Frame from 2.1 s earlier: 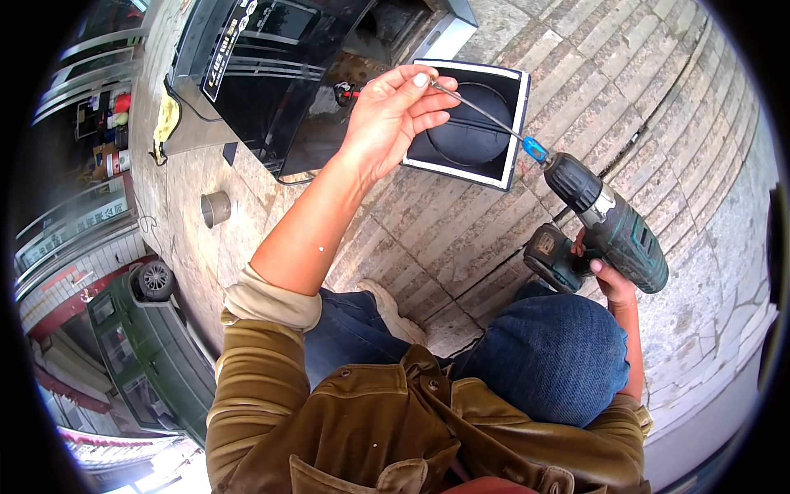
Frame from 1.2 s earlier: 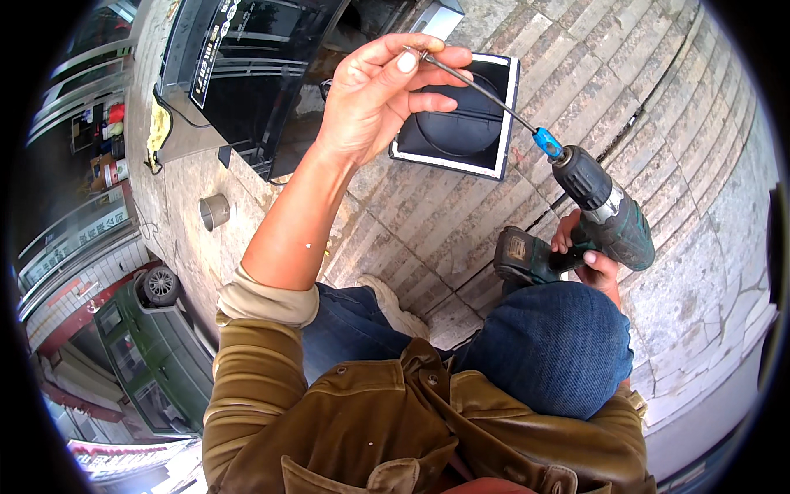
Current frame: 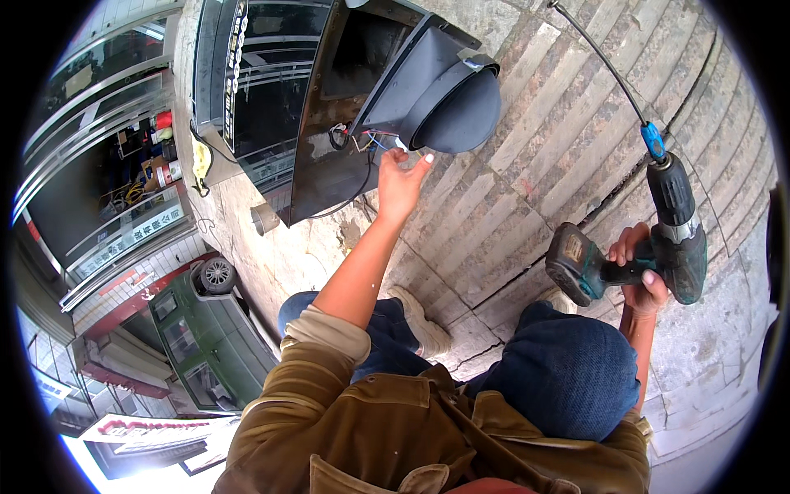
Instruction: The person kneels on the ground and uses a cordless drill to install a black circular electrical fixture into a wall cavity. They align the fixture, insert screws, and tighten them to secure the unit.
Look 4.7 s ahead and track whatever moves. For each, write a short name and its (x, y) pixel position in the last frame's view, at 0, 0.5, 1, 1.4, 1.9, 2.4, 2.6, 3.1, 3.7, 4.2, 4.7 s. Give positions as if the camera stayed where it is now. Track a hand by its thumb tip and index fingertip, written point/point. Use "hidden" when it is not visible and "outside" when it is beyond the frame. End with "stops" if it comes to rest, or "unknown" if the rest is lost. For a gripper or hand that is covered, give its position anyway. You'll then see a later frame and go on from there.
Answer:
teal and black cordless drill: (673, 247) (646, 206) (601, 169) (590, 161) (581, 158) (580, 132) (575, 114) (570, 84) (552, 103) (527, 116) (523, 119)
black round duct outlet with square flange: (434, 93) (414, 109) (399, 111) (399, 111) (402, 111) (415, 98) (424, 100) (447, 90) (430, 88) (400, 79) (397, 77)
small metal screw: (551, 4) (508, 16) (444, 37) (442, 37) (440, 40) hidden hidden hidden hidden hidden hidden
left hand: (436, 157)/(411, 148) (400, 146)/(402, 143) (393, 152)/(391, 147) (392, 154)/(389, 146) (398, 154)/(398, 147) (401, 140)/(395, 135) (407, 139)/(392, 131) (427, 138)/(407, 137) (403, 118)/(388, 121) (383, 115)/(384, 123) (380, 114)/(380, 119)
right hand: (652, 277)/(642, 238) (626, 230)/(612, 202) (583, 197)/(576, 182) (571, 190)/(565, 178) (562, 184)/(556, 176) (569, 161)/(562, 153) (566, 142)/(559, 135) (562, 112)/(554, 106) (534, 128)/(528, 124) (508, 144)/(503, 139) (503, 144)/(500, 141)

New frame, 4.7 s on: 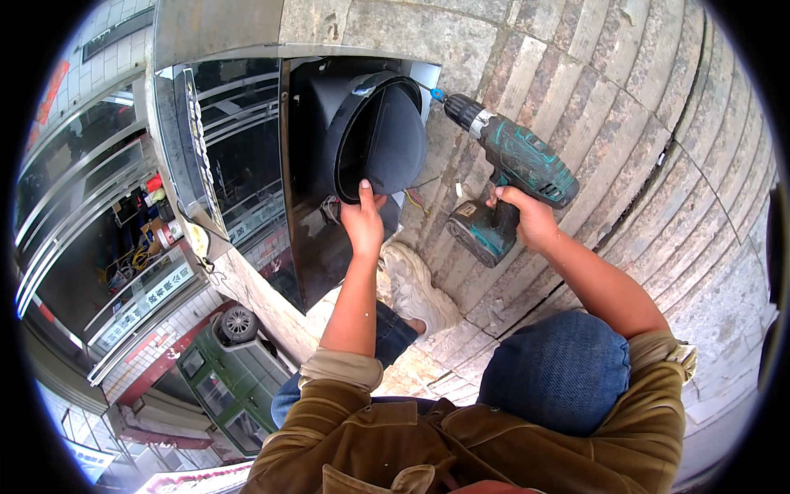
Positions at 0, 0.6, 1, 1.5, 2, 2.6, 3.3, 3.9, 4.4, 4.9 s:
teal and black cordless drill: (516, 157) (520, 148) (521, 144) (518, 143) (519, 140) (630, 183) (476, 294) (359, 321) (369, 321) (378, 324)
black round duct outlet with square flange: (370, 133) (368, 128) (367, 130) (364, 129) (364, 129) (355, 190) stops
left hand: (363, 180)/(364, 180) (364, 176)/(361, 175) (363, 177)/(362, 177) (362, 177)/(361, 176) (363, 174)/(361, 174) (325, 331)/(328, 333) (361, 295)/(360, 289) (371, 283)/(371, 282) (357, 299)/(357, 297) (356, 299)/(357, 297)
right hand: (499, 191)/(495, 186) (502, 181)/(494, 175) (504, 176)/(494, 164) (501, 175)/(493, 163) (501, 170)/(491, 156) (625, 231)/(608, 193) (490, 337)/(488, 310) (371, 354)/(388, 319) (380, 354)/(397, 323) (389, 354)/(401, 326)

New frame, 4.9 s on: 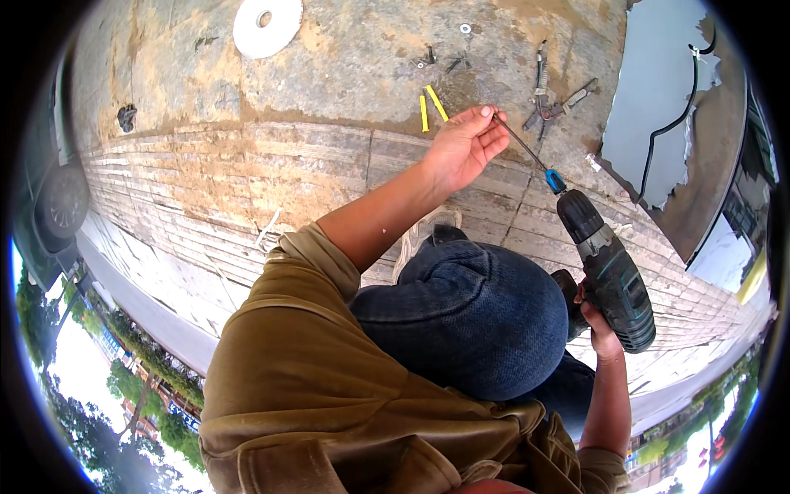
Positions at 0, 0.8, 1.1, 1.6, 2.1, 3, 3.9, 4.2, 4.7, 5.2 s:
teal and black cordless drill: (614, 282) (634, 297) (631, 297) (616, 291) (619, 301) (626, 320) (625, 313) (616, 305) stops
small metal screw: (495, 115) (544, 101) (541, 98) (510, 94) (526, 109) (559, 134) (548, 142) (528, 138) (541, 144) (528, 142)
silver metal washer: (465, 28) (465, 29) (474, 31) (502, 87) (533, 115) hidden hidden (534, 141) (547, 153) (518, 144)
left hand: (486, 107)/(493, 111) (460, 28)/(462, 17) (468, 37)/(475, 23) (491, 89)/(491, 73) (516, 108)/(520, 96) (521, 143)/(521, 135) (510, 117)/(508, 115) (518, 122)/(526, 119) (528, 124)/(538, 127) (505, 125)/(519, 114)
right hand: (582, 308)/(585, 277) (596, 320)/(601, 276) (594, 319)/(599, 277) (582, 311)/(586, 275) (584, 323)/(590, 292) (595, 339)/(599, 305) (592, 332)/(595, 300) (585, 326)/(588, 297) (586, 329)/(589, 304) (585, 332)/(587, 307)

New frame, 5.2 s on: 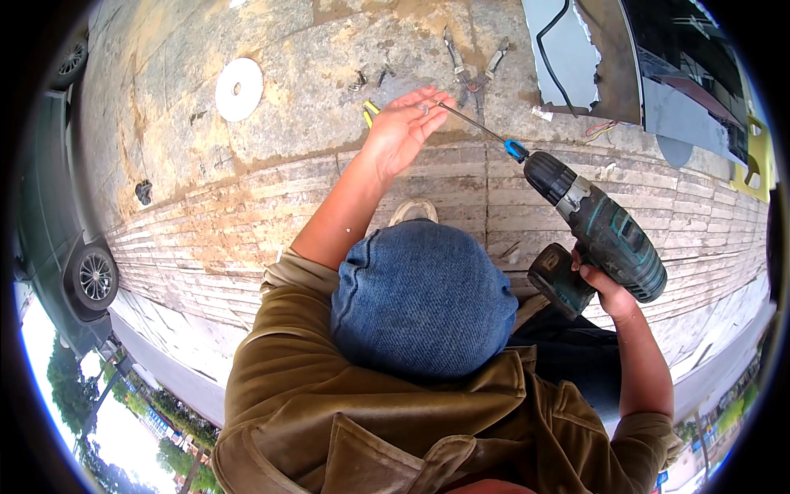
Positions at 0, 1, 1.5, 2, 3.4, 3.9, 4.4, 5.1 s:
teal and black cordless drill: (610, 236) (608, 234) (667, 276) (638, 288) (605, 245) (614, 262) (636, 280) (637, 267)
small metal screw: (437, 104) (448, 100) (595, 131) (679, 155) (672, 126) (668, 133) hidden hidden
silver metal washer: (425, 107) (448, 100) (595, 132) (678, 157) (670, 127) (667, 136) hidden hidden
left hand: (423, 103)/(434, 91) (426, 89)/(450, 85) (606, 144)/(600, 107) (705, 223)/(692, 168) (647, 79)/(650, 69) (646, 100)/(652, 87) (637, 107)/(647, 81) (639, 96)/(642, 70)
right hand: (582, 272)/(578, 247) (580, 268)/(578, 247) (645, 304)/(639, 276) (624, 302)/(623, 271) (597, 259)/(592, 241) (604, 272)/(596, 246) (622, 289)/(620, 254) (623, 275)/(626, 246)

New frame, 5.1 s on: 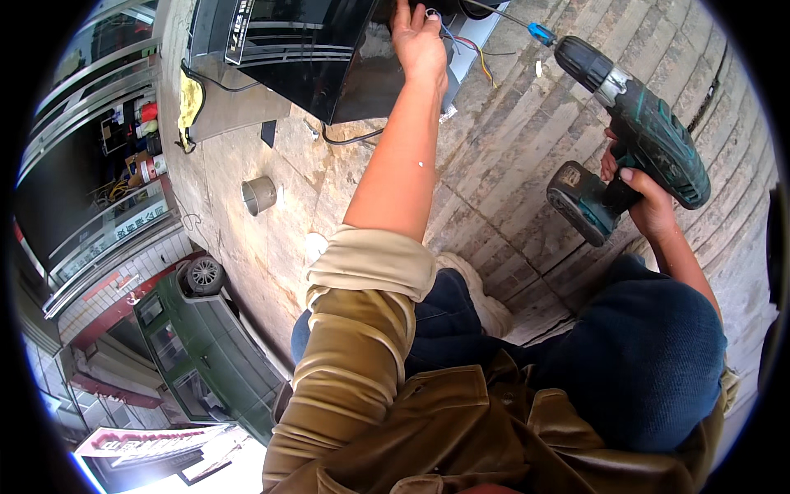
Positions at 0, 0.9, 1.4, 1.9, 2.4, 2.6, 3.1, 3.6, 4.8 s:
teal and black cordless drill: (644, 138) (627, 136) (643, 135) (630, 130) (595, 120) (592, 121) (584, 117) (578, 117) (512, 139)
left hand: (432, 16)/outside outside/(429, 7) (464, 10)/(445, 22) (464, 5)/(446, 20) (464, 9)/(448, 16) (463, 9)/(448, 16) (472, 6)/(454, 15) (472, 6)/(453, 15) (466, 8)/(448, 19)
right hand: (626, 173)/(607, 131) (607, 171)/(593, 149) (619, 169)/(603, 145) (610, 162)/(594, 134) (578, 150)/(573, 136) (575, 151)/(573, 137) (568, 146)/(567, 128) (561, 148)/(557, 128) (535, 129)/(517, 132)

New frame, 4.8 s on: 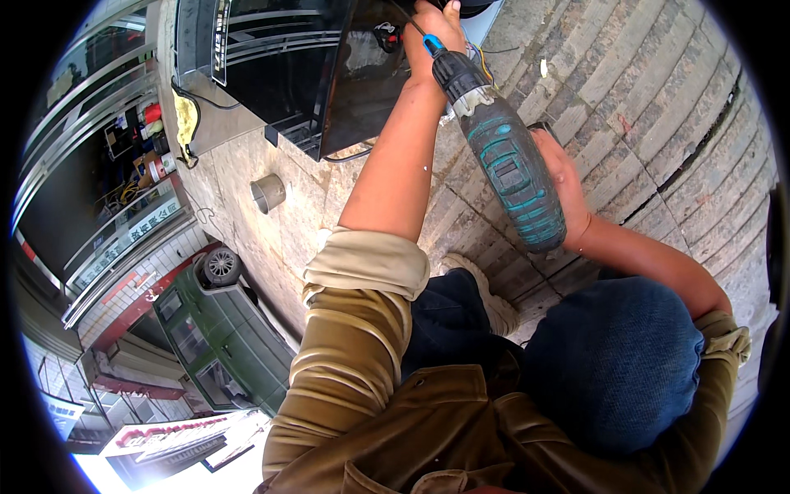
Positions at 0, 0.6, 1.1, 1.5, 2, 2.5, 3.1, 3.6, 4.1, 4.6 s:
teal and black cordless drill: (506, 158) (516, 165) (521, 167) (513, 167) (513, 164) (538, 107) (553, 154) (761, 263) hidden hidden
left hand: (454, 4)/(435, 16) (401, 108)/(411, 70) outside outside unknown
right hand: (530, 150)/(512, 148) (523, 169)/(514, 146) (526, 165)/(515, 147) (526, 161)/(514, 148) (522, 152)/(510, 147) (557, 148)/(551, 110) (555, 193)/(557, 161) (714, 314)/(734, 274) unknown

